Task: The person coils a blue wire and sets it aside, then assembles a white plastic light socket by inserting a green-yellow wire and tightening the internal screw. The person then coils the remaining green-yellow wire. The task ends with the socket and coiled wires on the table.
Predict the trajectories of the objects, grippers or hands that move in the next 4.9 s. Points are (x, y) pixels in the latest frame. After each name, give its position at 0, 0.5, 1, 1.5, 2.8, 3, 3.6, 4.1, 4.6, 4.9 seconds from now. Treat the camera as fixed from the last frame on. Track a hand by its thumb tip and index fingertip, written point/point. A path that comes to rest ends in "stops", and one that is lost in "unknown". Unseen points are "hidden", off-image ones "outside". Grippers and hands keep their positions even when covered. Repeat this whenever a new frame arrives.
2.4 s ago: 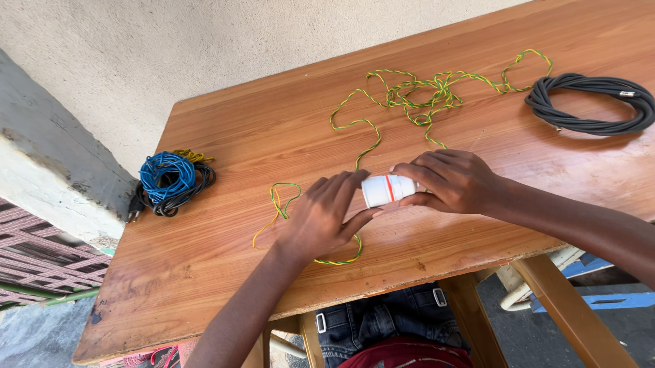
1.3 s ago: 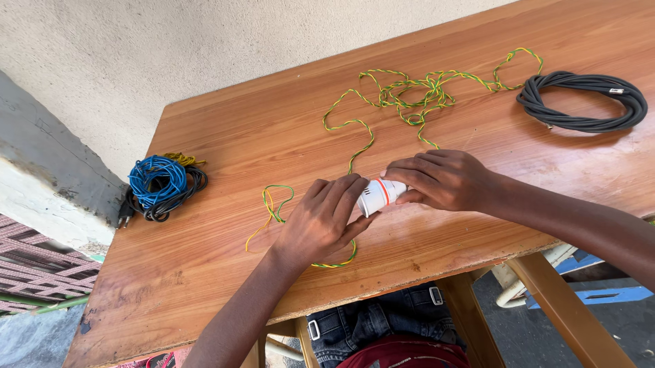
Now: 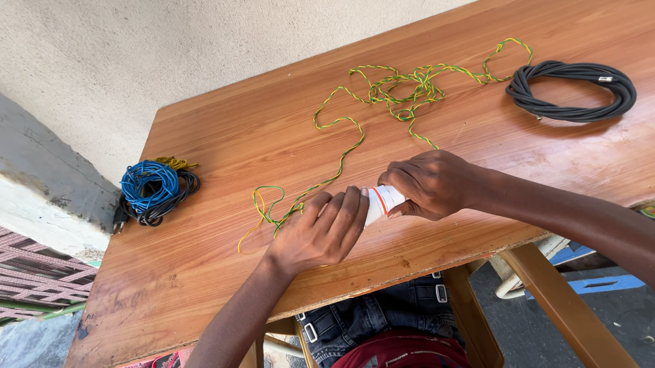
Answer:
white plastic light socket with red ring: (381, 201) (373, 196) (380, 204) (370, 167) (385, 132) (392, 130) (461, 66) (461, 67) (473, 72) (473, 72)
green-yellow twisted wire: (361, 133) (361, 133) (361, 133) (359, 130) (366, 144) (339, 166) (383, 113) (403, 124) (409, 128) (422, 125)
left hand: (349, 214)/(361, 190) (346, 220)/(365, 197) (348, 211)/(362, 192) (349, 213)/(331, 164) (302, 185)/(300, 158) (293, 175)/(305, 159) (271, 176)/(268, 169) (256, 153)/(251, 152) (316, 180)/(306, 166) (312, 176)/(310, 166)
right hand: (390, 218)/(391, 186) (385, 206)/(372, 175) (389, 220)/(379, 181) (390, 170)/(392, 143) (382, 173)/(373, 142) (357, 195)/(342, 156) (466, 87)/(463, 79) (452, 82)/(433, 57) (329, 171)/(317, 158) (337, 162)/(335, 172)

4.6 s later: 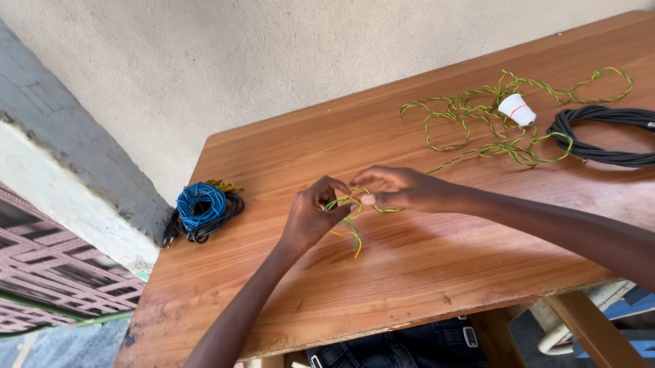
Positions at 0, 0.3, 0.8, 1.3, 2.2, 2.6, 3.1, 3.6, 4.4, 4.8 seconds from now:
green-yellow twisted wire: (450, 162) (465, 159) (475, 165) (475, 172) (481, 172) (505, 180) (509, 184) (471, 181) (482, 181) (495, 183)
left hand: (355, 206)/(345, 192) (352, 202)/(350, 192) (342, 190)/(344, 190) (340, 185)/(340, 171) (353, 194)/(350, 180) (378, 214)/(368, 211) (337, 194)/(343, 200) (314, 188)/(316, 182) (338, 200)/(334, 182) (356, 218)/(374, 180)
right hand: (369, 199)/(356, 185) (376, 190)/(373, 199) (380, 183)/(378, 191) (372, 196)/(367, 210) (366, 207)/(375, 222) (372, 216)/(384, 215) (391, 177)/(380, 195) (360, 252)/(343, 211) (381, 184)/(377, 199) (371, 216)/(377, 228)

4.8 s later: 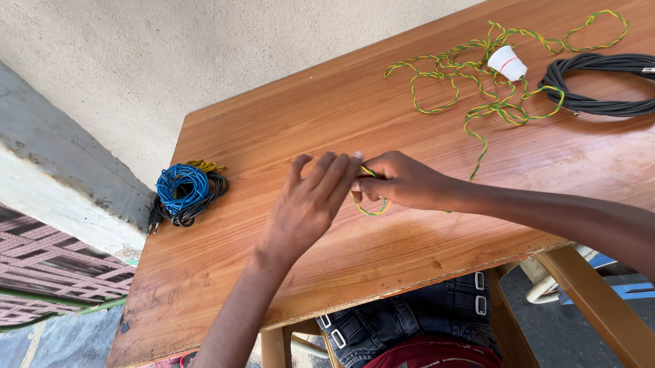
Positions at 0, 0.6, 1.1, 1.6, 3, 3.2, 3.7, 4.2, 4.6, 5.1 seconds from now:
green-yellow twisted wire: (483, 144) (479, 145) (463, 148) (456, 148) (429, 138) (428, 139) (429, 142) (416, 150) (419, 142) (419, 156)
left hand: (341, 191)/(356, 151) (341, 179)/(338, 188) (331, 169)/(326, 169) (319, 175)/(324, 173) (312, 162)/(322, 159) (322, 166)/(330, 161) (335, 173)/(332, 176) (322, 170)/(326, 173) (329, 168)/(331, 161) (304, 167)/(304, 160)
right hand: (357, 188)/(364, 200) (358, 187)/(356, 194) (357, 173)/(365, 190) (354, 184)/(348, 202) (354, 174)/(341, 181) (364, 157)/(361, 174) (356, 181)/(355, 191) (342, 210)/(329, 216) (356, 168)/(358, 181) (351, 187)/(342, 200)

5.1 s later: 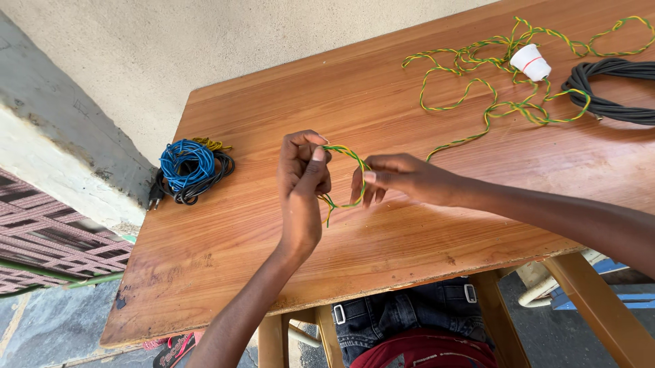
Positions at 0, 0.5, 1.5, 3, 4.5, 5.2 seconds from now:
green-yellow twisted wire: (440, 148) (440, 153) (445, 144) (448, 166) (447, 111) (439, 117)
left hand: (320, 152)/(321, 145) (341, 160)/(341, 153) (356, 162)/(357, 175) (329, 156)/(339, 159) (362, 177)/(366, 135) (344, 154)/(349, 161)
right hand: (366, 176)/(354, 190) (356, 206)/(351, 214) (382, 192)/(381, 184) (367, 223)/(356, 169) (374, 168)/(368, 167) (376, 154)/(370, 166)

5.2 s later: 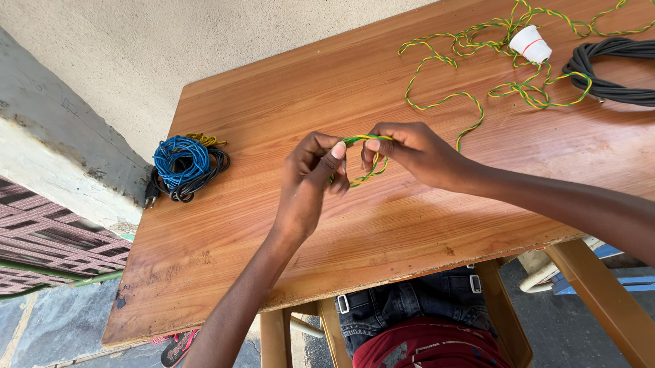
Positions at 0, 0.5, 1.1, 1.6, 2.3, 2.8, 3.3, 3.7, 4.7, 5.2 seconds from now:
green-yellow twisted wire: (435, 104) (429, 107) (430, 105) (425, 108) (427, 107) (432, 109) (424, 116) (418, 115) (393, 128) (379, 120)
left hand: (338, 146)/(343, 153) (339, 142)/(344, 171) (324, 141)/(337, 163) (353, 154)/(358, 160) (335, 144)/(336, 143) (347, 171)/(361, 137) (323, 162)/(338, 134) (357, 160)/(360, 147) (302, 139)/(313, 137) (317, 143)/(326, 141)
right hand: (371, 145)/(366, 157) (380, 144)/(356, 160) (376, 137)/(387, 163) (362, 166)/(373, 171) (369, 144)/(366, 162) (367, 170)/(368, 161) (361, 169)/(356, 168) (374, 161)/(384, 153) (357, 200)/(354, 130) (361, 159)/(351, 155)

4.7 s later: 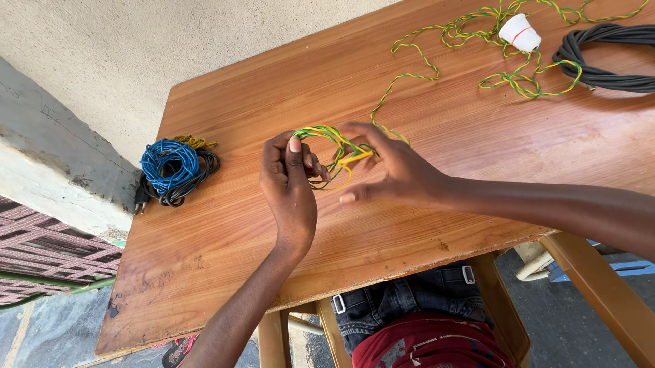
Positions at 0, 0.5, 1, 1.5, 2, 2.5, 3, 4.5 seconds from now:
green-yellow twisted wire: (384, 127) (370, 119) (367, 114) (374, 120) (378, 114) (374, 120) (373, 118) (376, 110)
left hand: (292, 141)/(304, 139) (308, 144)/(317, 142) (326, 149)/(313, 128) (335, 163)/(337, 138) (337, 154)/(339, 158) (346, 162)/(349, 145) (317, 142)/(317, 135) (348, 162)/(337, 141)
right hand: (350, 201)/(345, 130) (353, 159)/(344, 155) (362, 145)/(356, 140) (363, 161)/(347, 146) (369, 147)/(366, 164) (355, 171)/(356, 163) (362, 151)/(355, 162) (357, 162)/(362, 151)

